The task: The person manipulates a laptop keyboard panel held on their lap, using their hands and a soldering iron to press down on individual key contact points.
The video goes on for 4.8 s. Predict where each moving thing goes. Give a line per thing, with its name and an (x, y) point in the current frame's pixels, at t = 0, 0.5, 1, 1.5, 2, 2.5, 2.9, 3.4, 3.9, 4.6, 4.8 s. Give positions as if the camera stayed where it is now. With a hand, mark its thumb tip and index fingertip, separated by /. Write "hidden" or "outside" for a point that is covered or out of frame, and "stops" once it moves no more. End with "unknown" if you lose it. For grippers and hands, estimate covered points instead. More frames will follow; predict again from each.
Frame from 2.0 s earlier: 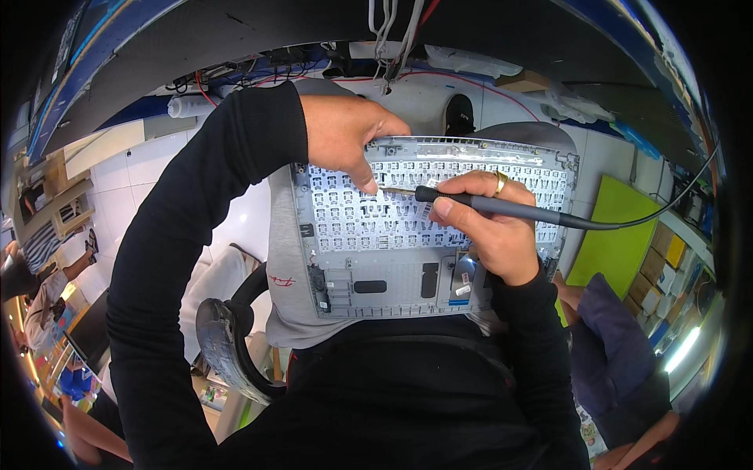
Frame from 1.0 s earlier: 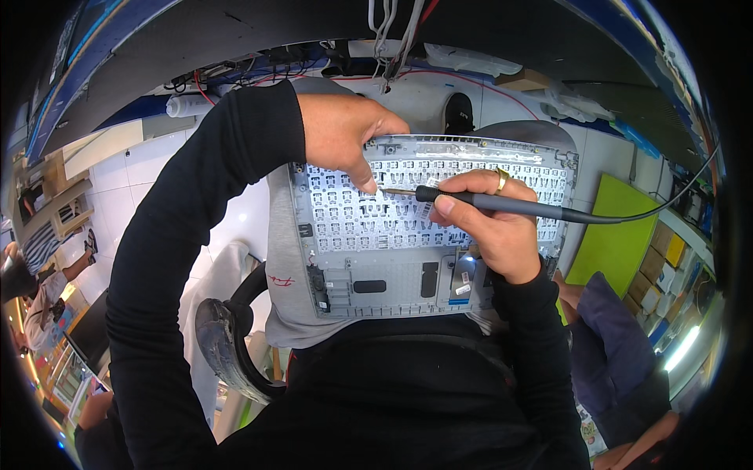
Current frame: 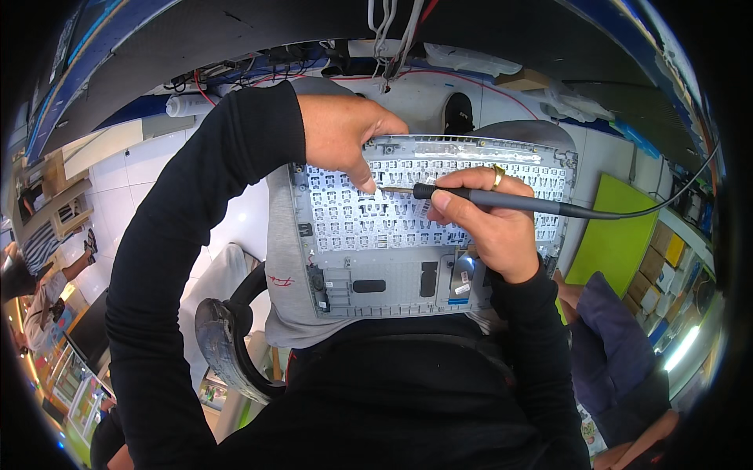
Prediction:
gray corded soldering iron: (484, 197) (493, 199) (509, 204) (521, 208) (521, 213) (521, 213) (522, 211) (522, 213) (519, 213) (513, 216) (513, 215)
left hand: (373, 195)/(389, 164) (370, 195)/(388, 164) (370, 194)/(387, 163) (371, 194)/(386, 165) (369, 197)/(386, 170) (366, 195)/(383, 168) (364, 196)/(381, 167) (374, 193)/(386, 159) (400, 190)/(416, 167) stops
right hand: (436, 203)/(435, 188) (446, 203)/(444, 191) (464, 204)/(463, 191) (479, 207)/(480, 192) (476, 210)/(477, 199) (477, 210)/(478, 197) (479, 211)/(480, 199) (481, 213)/(484, 198) (478, 212)/(480, 199) (471, 216)/(474, 200) (470, 216)/(472, 200)

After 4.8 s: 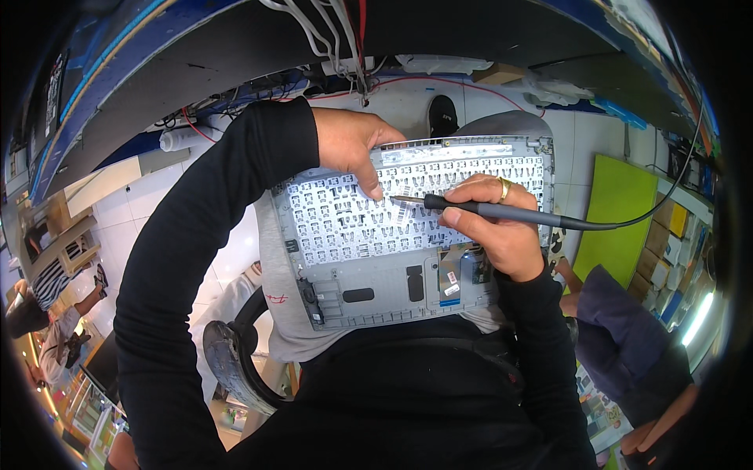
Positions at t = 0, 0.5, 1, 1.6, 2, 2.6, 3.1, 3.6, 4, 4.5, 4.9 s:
gray corded soldering iron: (491, 210) (488, 214) (488, 210) (486, 210) (485, 209) (486, 201) (492, 196) (493, 206) (502, 205) (506, 205) (502, 213)
left hand: (383, 201)/(398, 176) (384, 202)/(399, 177) (384, 203)/(399, 176) (382, 201)/(398, 176) (382, 201)/(396, 177) (382, 199)/(396, 177) (384, 200)/(397, 177) (383, 201)/(397, 176) (381, 200)/(396, 175) (378, 198)/(389, 172) (334, 243)/(337, 215)
right hand: (447, 218)/(448, 201) (444, 223)/(445, 204) (445, 216)/(447, 201) (444, 216)/(445, 200) (442, 217)/(443, 203) (441, 209)/(440, 194) (449, 202)/(447, 190) (448, 211)/(448, 197) (458, 211)/(458, 196) (464, 211)/(462, 194) (461, 219)/(460, 202)

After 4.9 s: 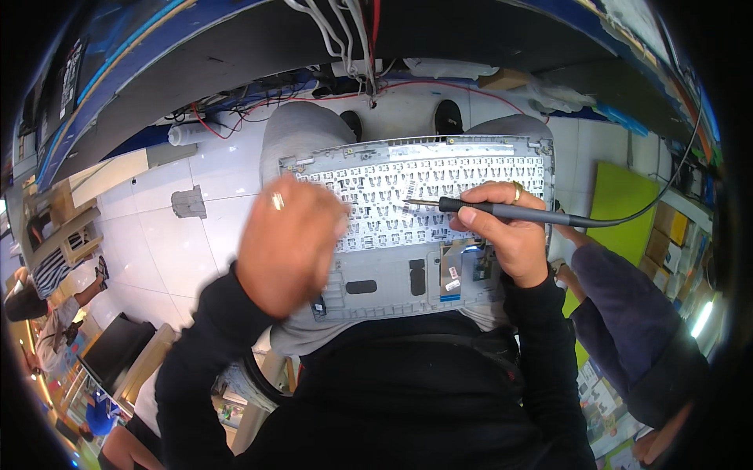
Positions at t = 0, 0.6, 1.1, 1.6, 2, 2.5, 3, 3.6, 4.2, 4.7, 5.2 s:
gray corded soldering iron: (502, 210) (493, 212) (493, 211) (492, 207) (493, 210) (482, 227) (475, 234) (478, 232) (478, 232) (474, 234) (472, 234)
left hand: (339, 236)/(343, 208) (385, 273)/(370, 221) (332, 262)/(273, 227) (349, 256)/(307, 232) (353, 254)/(326, 227) (358, 253)/(343, 224) (356, 258)/(344, 220) (359, 252)/(349, 219) (360, 243)/(350, 216) stops
right hand: (463, 215)/(462, 199) (451, 219)/(450, 203) (451, 217)/(450, 201) (452, 212)/(451, 195) (452, 217)/(450, 202) (435, 241)/(435, 226) (428, 250)/(428, 233) stops

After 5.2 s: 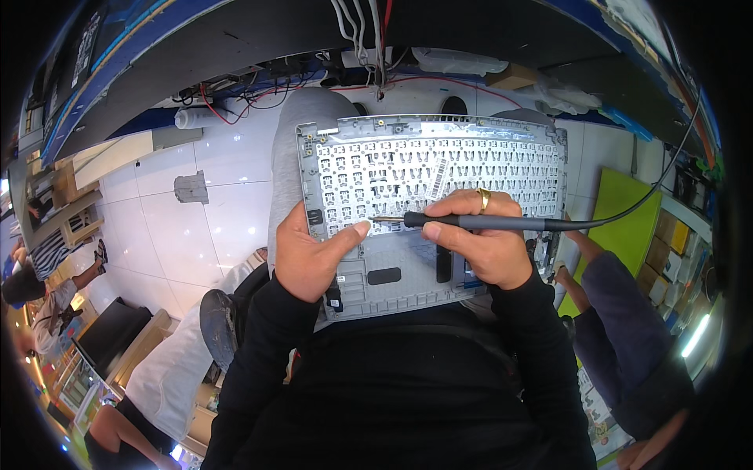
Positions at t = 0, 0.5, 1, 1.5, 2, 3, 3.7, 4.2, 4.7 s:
gray corded soldering iron: (474, 222) (476, 212) (486, 208) (489, 215) (489, 219) (488, 215) stops
right hand: (428, 234)/(430, 217) (428, 221)/(428, 209) (441, 216)/(438, 202) (447, 220)/(446, 206) stops

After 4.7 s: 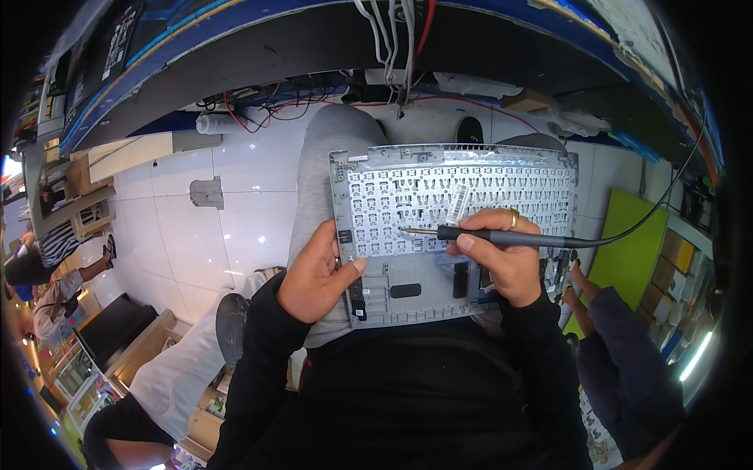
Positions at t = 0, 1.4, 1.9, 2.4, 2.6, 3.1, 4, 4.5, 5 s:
gray corded soldering iron: (499, 237) (491, 247) (487, 250) (489, 247) (491, 244) (496, 233) (484, 224) stops
left hand: (361, 263)/(362, 217) (367, 251)/(367, 223) (367, 250)/(366, 224) (365, 235)/(363, 214) (373, 214)/(371, 192) (382, 207)/(375, 188) (382, 208)/(373, 191) stops
right hand: (462, 242)/(463, 230) (449, 252)/(450, 241) (443, 257)/(444, 247) (447, 253)/(448, 242) (446, 251)/(447, 238) (454, 231)/(457, 221) (438, 221)/(441, 208) stops

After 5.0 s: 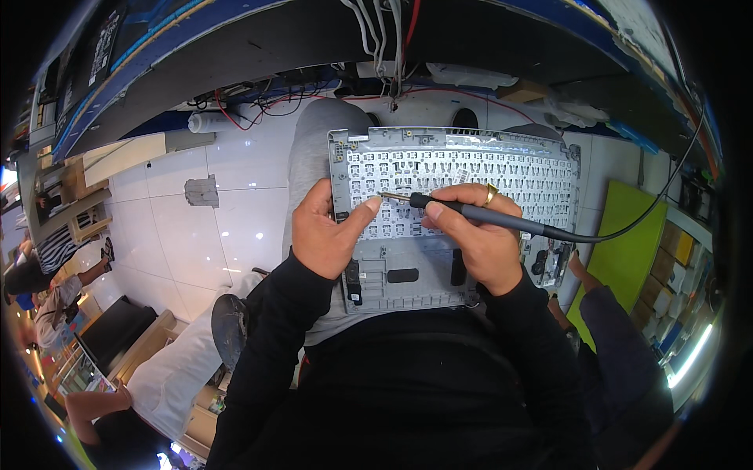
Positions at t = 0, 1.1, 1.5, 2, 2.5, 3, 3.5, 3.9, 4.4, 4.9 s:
gray corded soldering iron: (478, 214) (509, 214) (512, 219) (510, 219) (500, 221) (465, 211) (464, 211) (463, 212) (481, 205) (509, 220)
left hand: (375, 204)/(365, 188) (369, 208)/(360, 192) (370, 215)/(361, 199) (365, 210)/(357, 197) (355, 197)/(349, 190) (357, 201)/(352, 191) (358, 202)/(352, 195) (358, 201)/(351, 197) (359, 202)/(352, 196) (358, 202)/(333, 152)
right hand: (429, 213)/(432, 199) (472, 207)/(474, 194) (471, 213)/(472, 201) (469, 215)/(471, 202) (457, 217)/(459, 203) (420, 211)/(420, 197) (414, 213)/(417, 199) (413, 216)/(416, 201) (433, 206)/(432, 193) (470, 214)/(472, 200)

